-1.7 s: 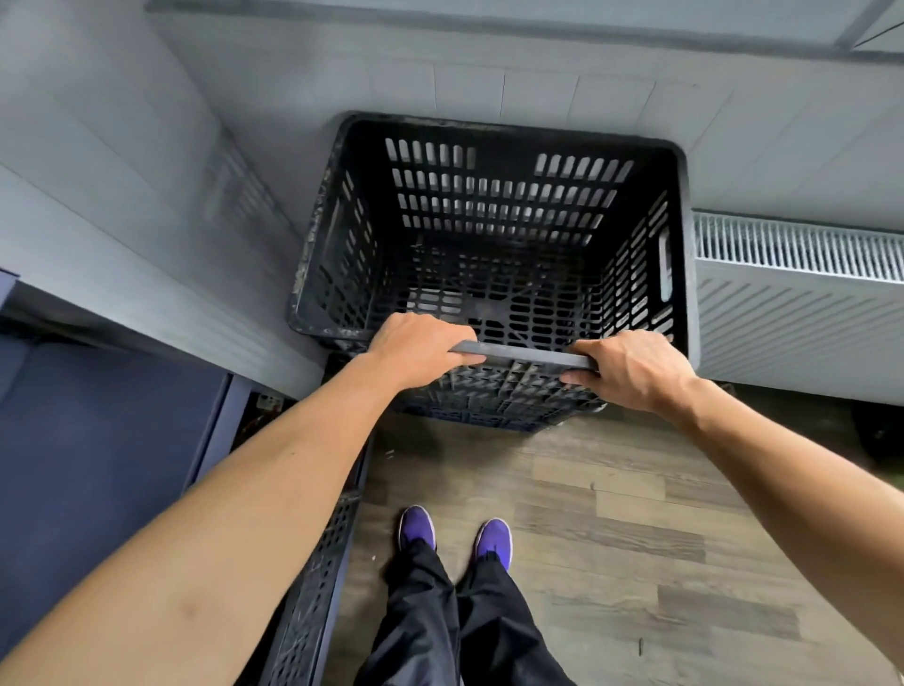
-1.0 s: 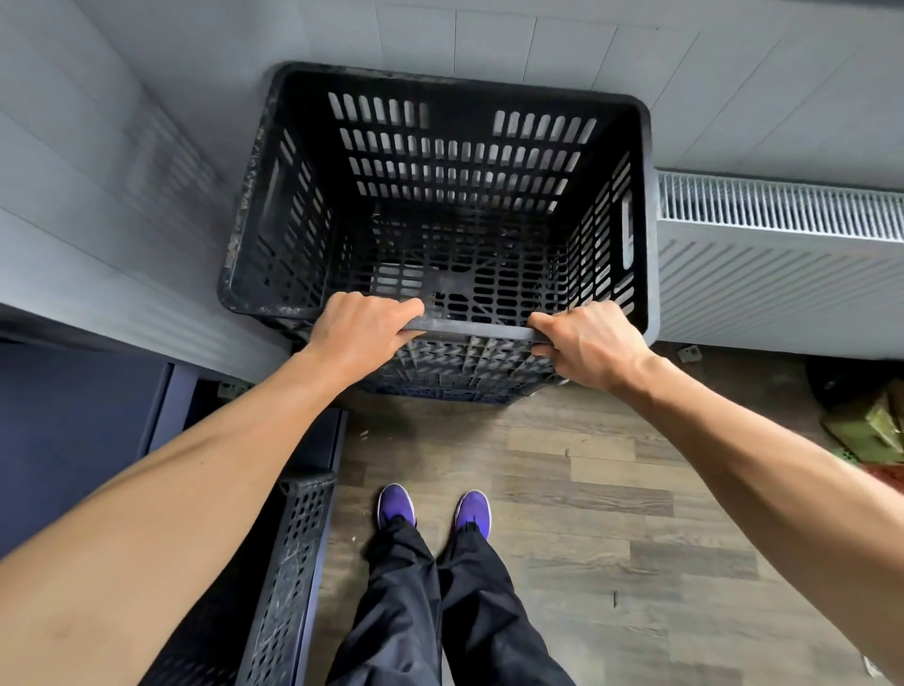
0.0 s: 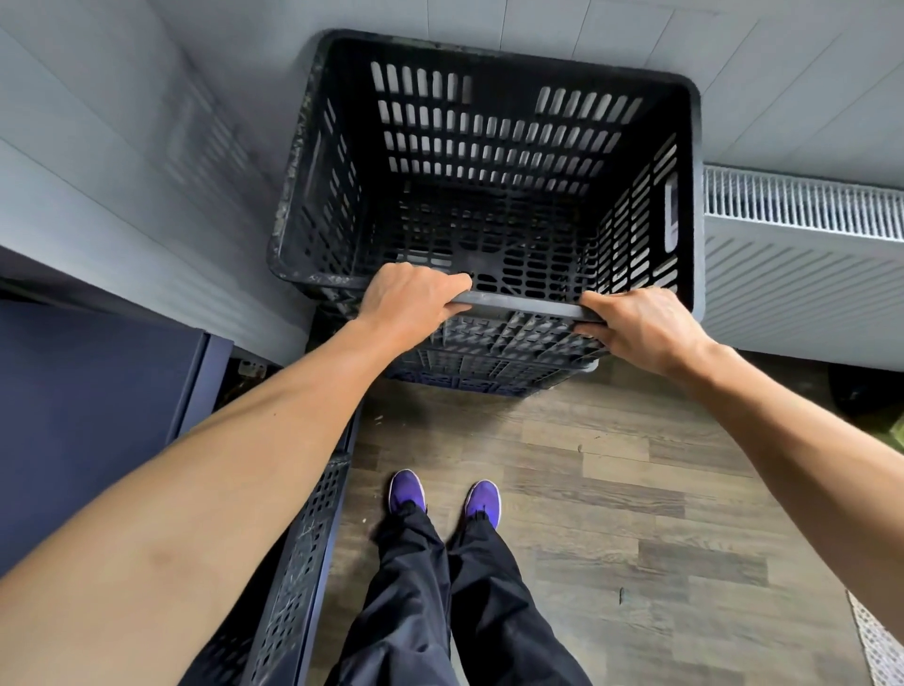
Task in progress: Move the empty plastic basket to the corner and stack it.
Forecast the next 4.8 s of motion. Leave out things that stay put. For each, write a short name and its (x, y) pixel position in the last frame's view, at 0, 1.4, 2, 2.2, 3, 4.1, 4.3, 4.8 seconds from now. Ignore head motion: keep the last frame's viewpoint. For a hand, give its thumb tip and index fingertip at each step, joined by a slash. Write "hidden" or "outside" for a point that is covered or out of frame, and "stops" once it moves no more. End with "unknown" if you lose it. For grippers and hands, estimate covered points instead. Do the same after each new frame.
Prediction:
left hand: (464, 297)/(450, 291) (461, 304)/(444, 299) (458, 304)/(438, 301) (467, 292)/(447, 290) (462, 303)/(443, 300) (396, 307)/(398, 267) (342, 299)/(343, 282) (320, 280)/(318, 272)
right hand: (578, 324)/(599, 314) (583, 325)/(597, 315) (577, 328)/(592, 318) (579, 317)/(599, 305) (582, 326)/(602, 318) (597, 314)/(609, 302) (564, 324)/(574, 293) (485, 308)/(498, 293)

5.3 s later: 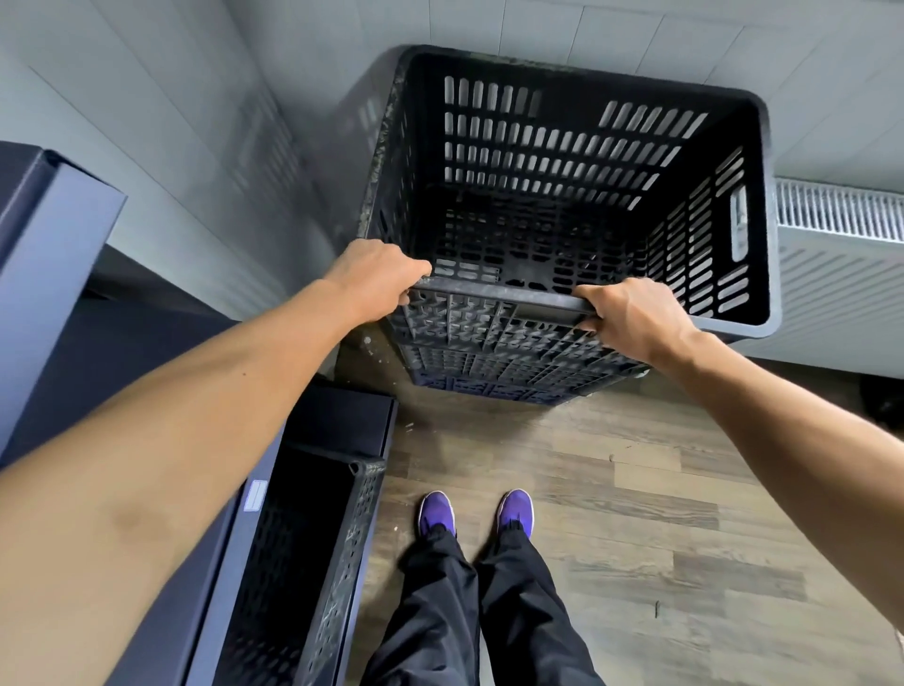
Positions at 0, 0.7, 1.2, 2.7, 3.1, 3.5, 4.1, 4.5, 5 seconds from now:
large black slotted basket: (562, 206) (568, 206) (568, 200) (567, 198) (560, 198) (555, 189) (550, 203) (560, 211) (558, 203)
left hand: (403, 284)/(415, 272) (411, 290)/(422, 275) (411, 288)/(412, 276) (416, 279)/(439, 266) (451, 301)/(437, 275) (461, 303)/(430, 294) (443, 302)/(436, 296) (452, 300)/(442, 273) (458, 307)/(433, 300)
right hand: (587, 316)/(581, 301) (593, 313)/(592, 298) (589, 315)/(591, 301) (600, 320)/(641, 322) (593, 317)/(629, 322) (590, 315)/(627, 321) (544, 326)/(566, 307) (551, 315)/(580, 310) (549, 314)/(572, 311)

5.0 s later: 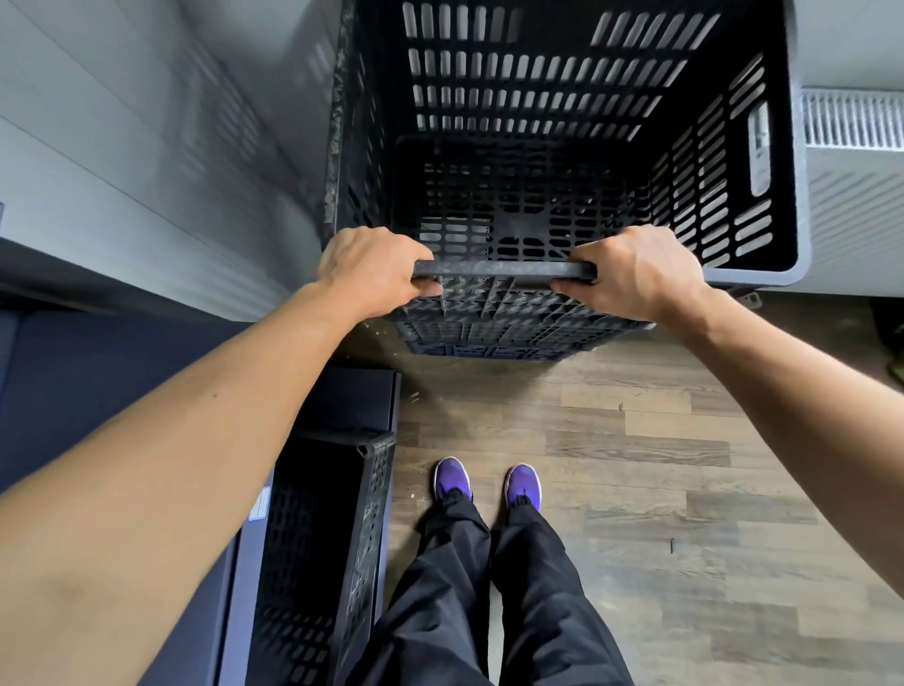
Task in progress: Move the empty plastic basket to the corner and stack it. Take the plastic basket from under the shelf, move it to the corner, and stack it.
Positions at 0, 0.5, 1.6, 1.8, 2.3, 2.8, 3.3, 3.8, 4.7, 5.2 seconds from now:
large black slotted basket: (557, 149) (580, 210) (649, 402) stops
black basket with round emblem: (322, 552) (322, 552) (322, 552) (322, 552) (322, 552) (296, 564) (314, 596) (411, 635) outside hidden
left hand: (450, 282)/(421, 275) (446, 288)/(437, 230) (410, 584)/(376, 541) (411, 616)/(379, 578) (368, 619)/(331, 596) (347, 591)/(333, 583) (347, 640)/(329, 627) (415, 683)/(403, 671) outside unknown
right hand: (553, 280)/(578, 273) (556, 285)/(596, 286) (441, 520)/(406, 498) (429, 568)/(400, 545) (388, 560)/(352, 538) (370, 539)/(339, 535) (360, 568)/(347, 560) (470, 612)/(469, 599) outside outside

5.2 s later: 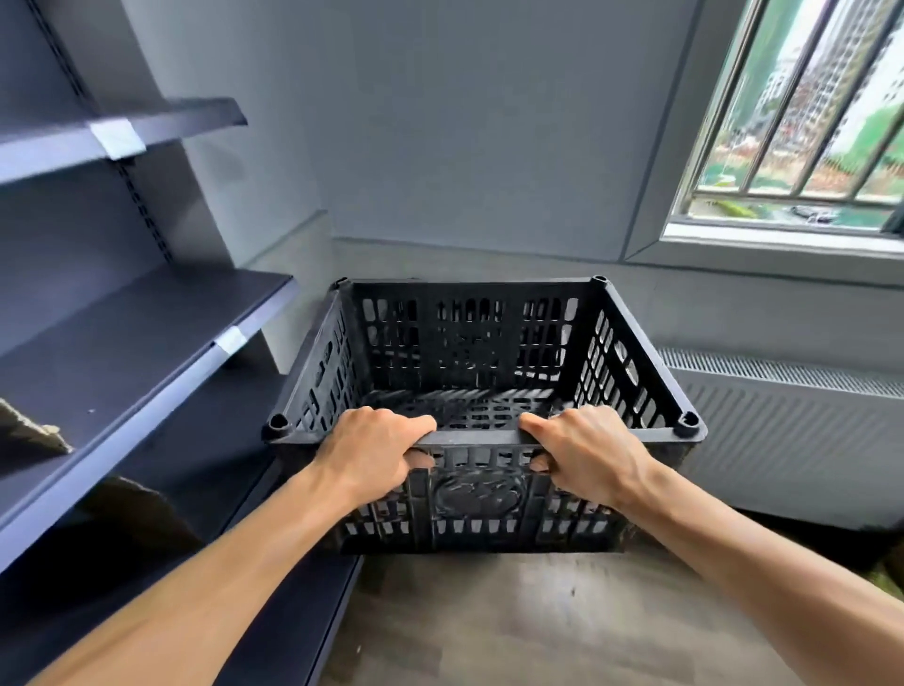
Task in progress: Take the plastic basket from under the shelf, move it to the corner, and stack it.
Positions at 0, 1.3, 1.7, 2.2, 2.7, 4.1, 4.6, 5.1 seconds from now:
black basket with round emblem: (480, 403) (439, 251) (454, 247) stops
left hand: (439, 453)/(417, 438) (413, 282)/(404, 271) (431, 270)/(427, 259) (436, 267)/(439, 249) (431, 262)/(427, 254) stops
right hand: (529, 449)/(523, 422) (471, 289)/(477, 268) (486, 274)/(487, 258) (485, 273)/(491, 256) (488, 276)/(499, 262) (484, 276)/(495, 261) (486, 281)/(497, 267) (489, 278)/(501, 266)

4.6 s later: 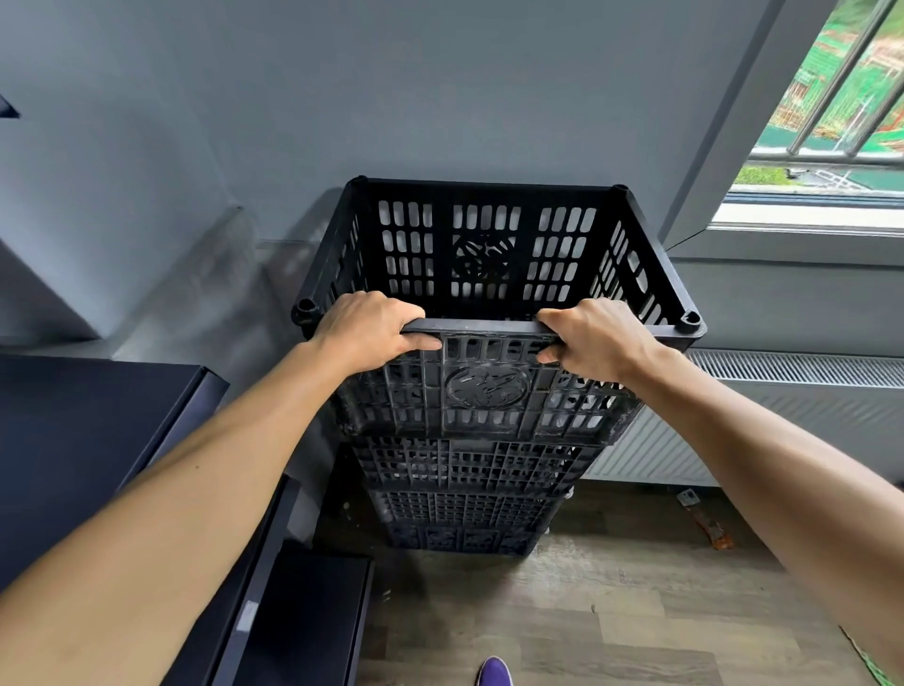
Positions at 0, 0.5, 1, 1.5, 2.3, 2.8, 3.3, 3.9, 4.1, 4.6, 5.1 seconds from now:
left hand: (444, 339)/(423, 325) (445, 330)/(424, 315) (448, 333)/(419, 318) (429, 327)/(410, 305) (430, 335)/(409, 317) (439, 331)/(411, 318) (435, 334)/(407, 314) (432, 335)/(398, 325) (430, 336)/(402, 321) (431, 335)/(405, 320) (443, 337)/(421, 322)
right hand: (535, 351)/(548, 324) (537, 343)/(555, 323) (541, 344)/(565, 326) (568, 337)/(603, 326) (565, 340)/(596, 331) (564, 338)/(600, 331) (558, 342)/(596, 333) (561, 340)/(593, 329) stops

